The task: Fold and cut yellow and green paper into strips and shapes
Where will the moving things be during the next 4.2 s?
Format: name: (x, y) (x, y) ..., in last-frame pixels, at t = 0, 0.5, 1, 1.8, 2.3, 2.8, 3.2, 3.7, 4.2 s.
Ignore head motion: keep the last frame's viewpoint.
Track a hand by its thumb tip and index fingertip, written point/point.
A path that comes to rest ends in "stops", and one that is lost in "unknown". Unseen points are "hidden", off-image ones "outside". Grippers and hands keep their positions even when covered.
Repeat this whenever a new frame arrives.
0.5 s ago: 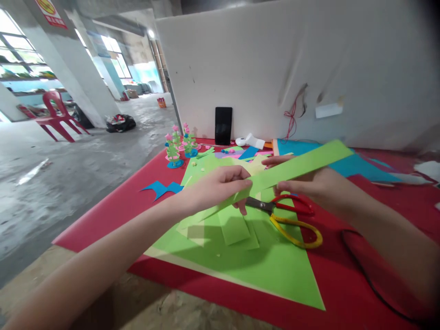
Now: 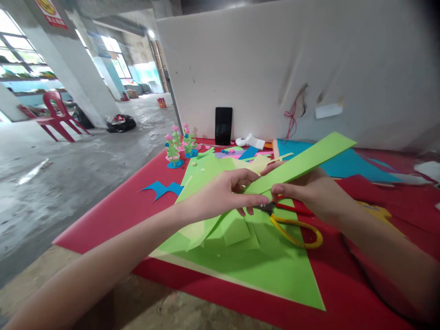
long green paper strip: (263, 184) (264, 188) (248, 203) (246, 187) (255, 168) (249, 174) (243, 181) (249, 184) (258, 192)
left hand: (273, 202)/(266, 188) (273, 204)/(273, 197) (251, 179)/(248, 191) (257, 201)/(224, 193) (216, 191)/(211, 189) (182, 125)/(192, 128) (259, 190)/(261, 172) (258, 188)/(256, 190) (264, 201)/(255, 209)
right hand: (269, 191)/(265, 175) (275, 199)/(272, 176) (265, 186)/(262, 182) (302, 154)/(301, 157) (351, 133)/(351, 134) unknown

